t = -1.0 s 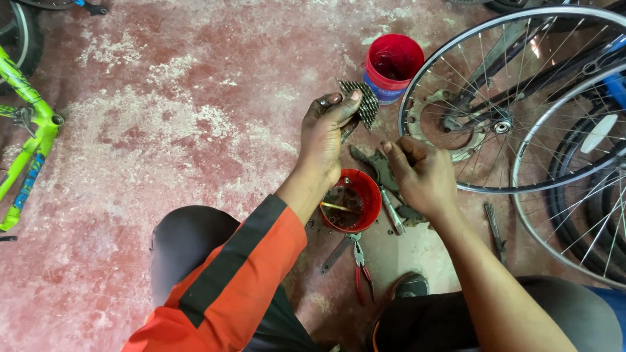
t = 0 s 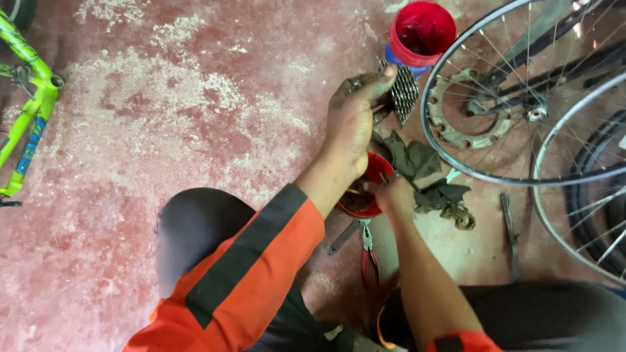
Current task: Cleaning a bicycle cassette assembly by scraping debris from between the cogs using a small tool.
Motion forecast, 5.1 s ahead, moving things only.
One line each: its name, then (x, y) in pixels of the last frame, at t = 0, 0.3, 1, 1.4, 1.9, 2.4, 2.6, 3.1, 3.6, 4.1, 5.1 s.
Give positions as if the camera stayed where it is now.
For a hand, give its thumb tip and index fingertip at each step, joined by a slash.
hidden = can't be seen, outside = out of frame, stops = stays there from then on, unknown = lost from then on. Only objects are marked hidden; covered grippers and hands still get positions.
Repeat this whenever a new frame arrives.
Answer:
metal bicycle cassette: (399, 93) (402, 94) (411, 96) (410, 107) (425, 109) (424, 109) (426, 108) (412, 116) (418, 120) (414, 111) (417, 114)
small thin metal scraping tool: (382, 179) (388, 171) (452, 117) (438, 129) (445, 133) (437, 133) (438, 132) (430, 139) (435, 144) (441, 135) (434, 137)
left hand: (396, 75)/(395, 73) (401, 78)/(379, 83) (400, 79)/(387, 90) (399, 89)/(386, 95) (410, 95)/(393, 107) (415, 96)/(394, 109) (430, 107)/(395, 111) (443, 146)/(395, 123) (405, 103)/(391, 113) (392, 97)/(392, 97) (424, 107)/(403, 107)
right hand: (362, 186)/(381, 195) (366, 177)/(381, 178) (464, 136)/(456, 133) (451, 146)/(447, 145) (461, 147)/(451, 147) (450, 140)/(440, 144) (450, 139)/(441, 146) (437, 147)/(431, 158) (444, 143)/(438, 162) (446, 137)/(444, 157) (448, 142)/(435, 160)

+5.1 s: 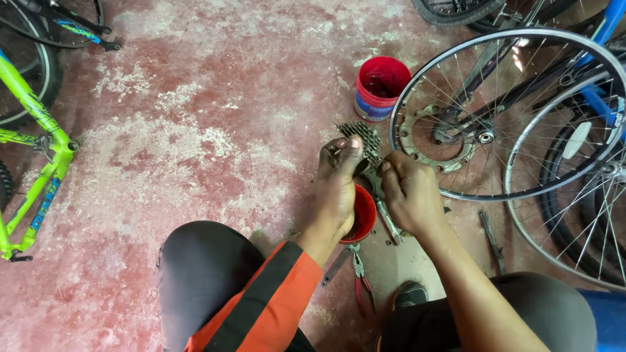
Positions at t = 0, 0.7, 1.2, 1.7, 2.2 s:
left hand: (359, 137)/(352, 139) (349, 136)/(336, 122) (359, 142)/(329, 117) (366, 144)/(328, 118) (374, 149)/(336, 114)

